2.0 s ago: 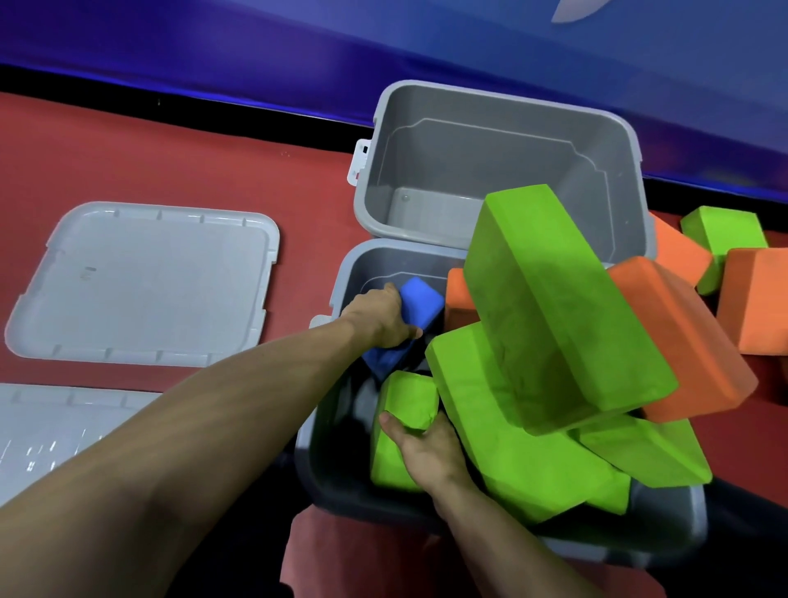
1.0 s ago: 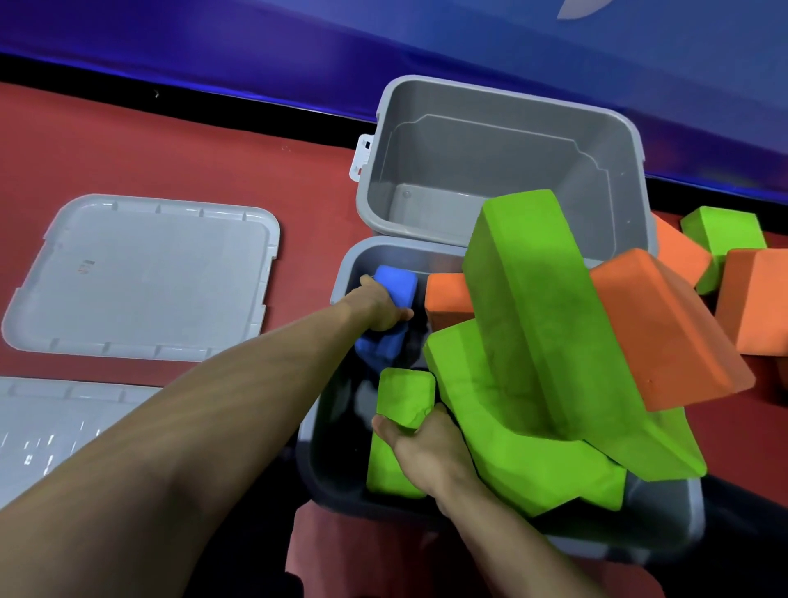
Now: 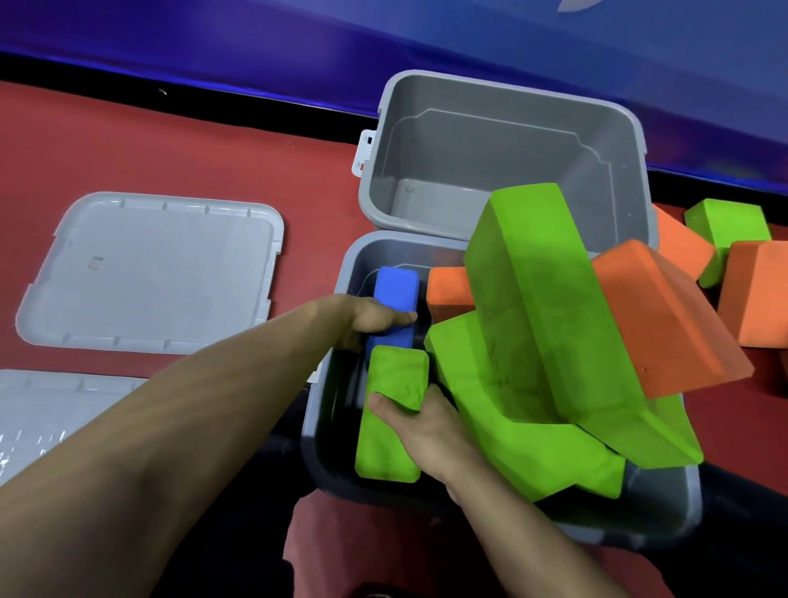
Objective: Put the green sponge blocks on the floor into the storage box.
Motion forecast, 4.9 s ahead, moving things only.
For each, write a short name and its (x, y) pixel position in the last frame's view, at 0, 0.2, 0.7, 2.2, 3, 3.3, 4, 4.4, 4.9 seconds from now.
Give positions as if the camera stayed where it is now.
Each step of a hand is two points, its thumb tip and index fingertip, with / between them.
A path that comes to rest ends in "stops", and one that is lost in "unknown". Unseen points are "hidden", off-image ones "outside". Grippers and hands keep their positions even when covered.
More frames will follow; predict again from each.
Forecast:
blue sponge block: (394, 303) (392, 302) (410, 304) stops
green sponge block: (393, 413) (382, 421) (393, 434) (392, 396) (397, 401) (398, 395) (395, 423) (477, 570) (477, 570)
left hand: (426, 318)/(396, 326) (419, 318)/(398, 348) (407, 321)/(377, 337) (397, 322)/(394, 334) (404, 327)/(403, 338) (400, 326)/(398, 340) (394, 327)/(374, 326) (418, 317)/(392, 305) (595, 341)/(525, 306)
right hand: (369, 393)/(391, 395) (381, 379)/(393, 374) (394, 366)/(398, 350) (405, 336)/(412, 336) (416, 342)/(423, 338) (410, 340)/(418, 335) (403, 350)/(425, 344) (427, 375)/(439, 339) (640, 373)/(648, 309)

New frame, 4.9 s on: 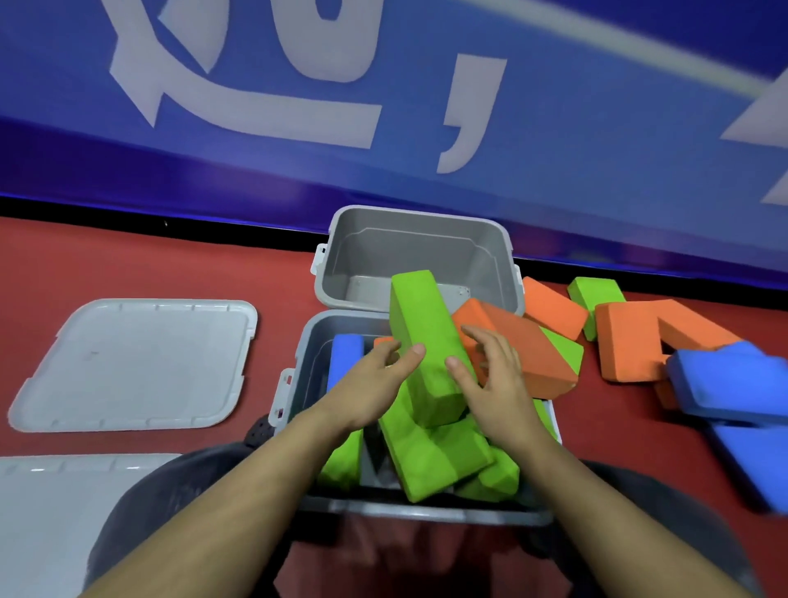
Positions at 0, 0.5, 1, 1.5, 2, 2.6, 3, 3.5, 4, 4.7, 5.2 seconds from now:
green sponge block: (428, 345) (418, 341) (385, 344) (312, 339) (302, 343) (267, 317) stops
green sponge block: (433, 449) (433, 449) (433, 449) (420, 425) (421, 426) (424, 420) (427, 390) (424, 389) (426, 357) (380, 326) (334, 310)
left hand: (422, 343)/(404, 338) (437, 340)/(428, 357) (392, 346)/(364, 360) (289, 348)/(291, 365) (311, 343)/(304, 365) (423, 418)/(384, 414) (420, 366)/(406, 358) (403, 328)/(419, 348) (405, 330)/(413, 329) (379, 324)/(363, 335) (307, 318)/(284, 332)
right hand: (449, 359)/(460, 330) (448, 342)/(438, 338) (422, 350)/(404, 353) (419, 376)/(417, 376) (423, 387)/(439, 376) (434, 395)/(446, 385) (435, 366)/(436, 363) (416, 383)/(421, 359) (415, 370)/(428, 342) (421, 361)/(421, 343) (409, 387)/(418, 364)

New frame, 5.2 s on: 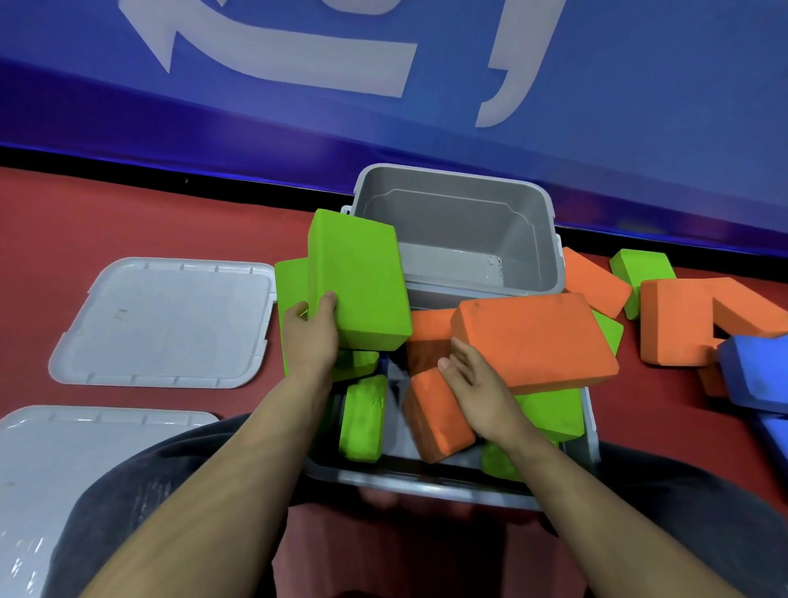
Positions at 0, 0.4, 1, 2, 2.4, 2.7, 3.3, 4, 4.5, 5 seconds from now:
orange sponge block: (533, 342) (533, 342) (526, 336) (475, 300) (468, 301) (443, 300) (430, 304) (524, 298) (539, 309) (538, 309)
orange sponge block: (437, 414) (436, 417) (423, 410) (422, 411) (404, 421) (399, 417) (406, 419) stops
left hand: (331, 289)/(307, 301) (326, 303)/(308, 307) (300, 296)/(297, 307) (301, 295)/(299, 305) (298, 293)/(296, 305) (297, 294)/(295, 305) (295, 295)/(292, 306) (300, 295)/(296, 307) (303, 297)/(294, 287) (347, 290)/(321, 282)
right hand: (438, 366)/(448, 341) (433, 378)/(445, 351) (414, 397)/(439, 369) (405, 406)/(441, 372) (381, 407)/(431, 385) (386, 396)/(419, 398) (428, 347)/(426, 353) (541, 326)/(545, 337) (476, 331)/(489, 324) (414, 313)/(417, 320)

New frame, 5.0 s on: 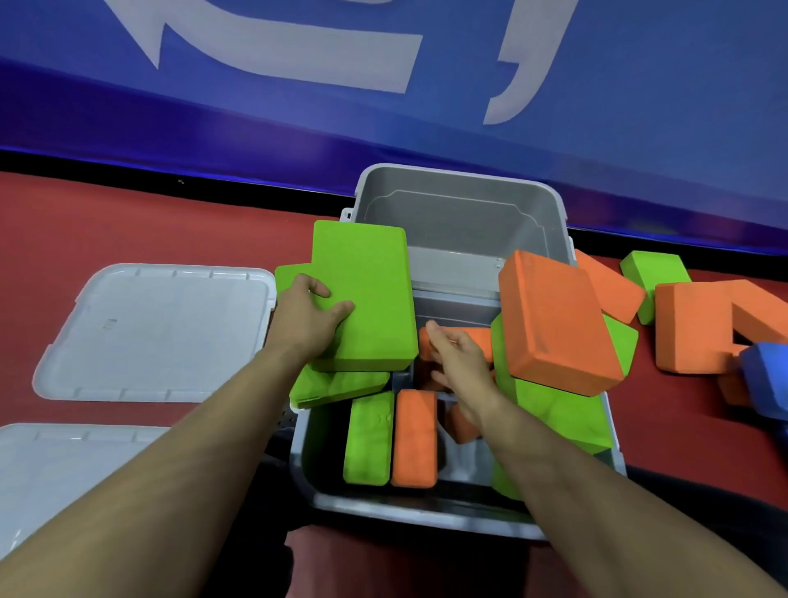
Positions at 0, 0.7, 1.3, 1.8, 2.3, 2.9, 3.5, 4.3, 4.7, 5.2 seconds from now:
green sponge block: (363, 296) (348, 286) (346, 283) (346, 283) (344, 284) (345, 284) (360, 293) (428, 294) (532, 401) (501, 463)
orange sponge block: (458, 348) (456, 351) (454, 353) (453, 355) (431, 353) (409, 348) (421, 359) stops
left hand: (352, 302)/(322, 294) (364, 286)/(348, 266) (383, 295)/(345, 266) (383, 292)/(344, 265) (382, 292)/(344, 266) (384, 292)/(347, 266) (358, 291)/(309, 257) (453, 319)/(399, 275) (504, 366)/(510, 378) (489, 422)/(486, 457)
right hand: (425, 326)/(427, 333) (436, 329)/(429, 361) unknown

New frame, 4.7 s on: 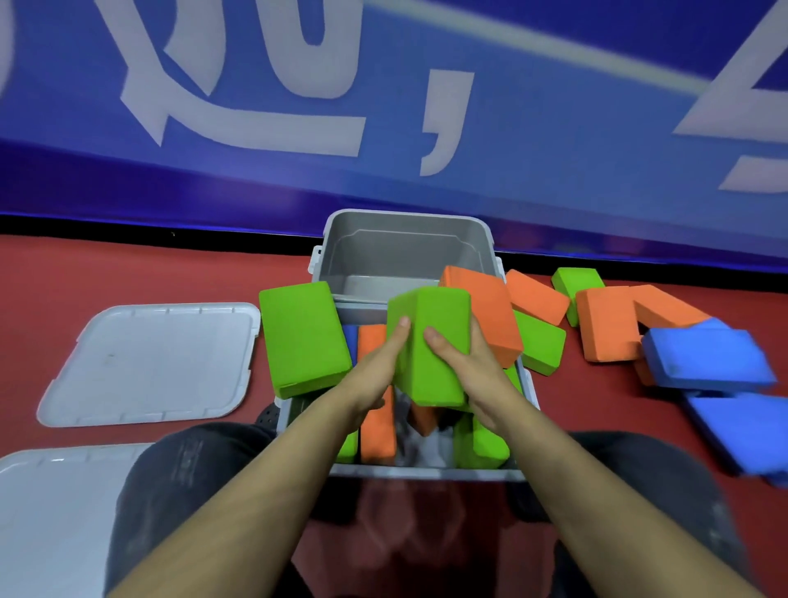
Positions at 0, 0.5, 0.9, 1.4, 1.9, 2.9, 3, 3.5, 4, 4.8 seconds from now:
green sponge block: (431, 344) (427, 404) (432, 401) (425, 402) (381, 409) (359, 333) (358, 332) (352, 330) (355, 332) (419, 375)
orange sponge block: (425, 418) (425, 418) (425, 418) (425, 418) (425, 418) (430, 385) (428, 383) (430, 367) (425, 363) hidden
left hand: (409, 321)/(423, 338) (413, 371)/(420, 405) (414, 364)/(410, 397) (414, 364)/(412, 387) (404, 348)/(367, 348) (349, 301)/(316, 300) (350, 300)/(317, 299) (342, 300)/(309, 300) (347, 298)/(314, 297) (398, 334)/(409, 338)
right hand: (424, 334)/(436, 306) (412, 382)/(415, 376) (423, 365)/(421, 371) (416, 368)/(420, 369) (416, 364)/(404, 372) (403, 400)/(410, 397) (404, 398)/(411, 394) (394, 364)/(403, 360) (404, 366)/(404, 363) (413, 347)/(414, 328)

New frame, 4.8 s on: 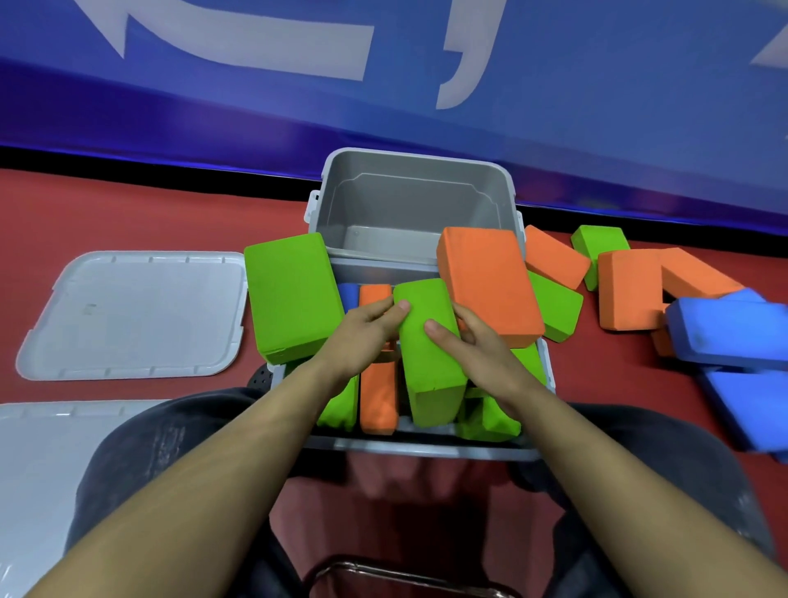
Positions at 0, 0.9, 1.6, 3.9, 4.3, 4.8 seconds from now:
green sponge block: (341, 406) (340, 375) (340, 390) hidden hidden hidden
green sponge block: (430, 350) (419, 381) (413, 387) stops
left hand: (409, 304)/(421, 309) (366, 374)/(325, 370) (360, 381)/(318, 374) unknown
right hand: (428, 323)/(428, 298) (415, 374)/(418, 365) (405, 384)/(415, 374) unknown

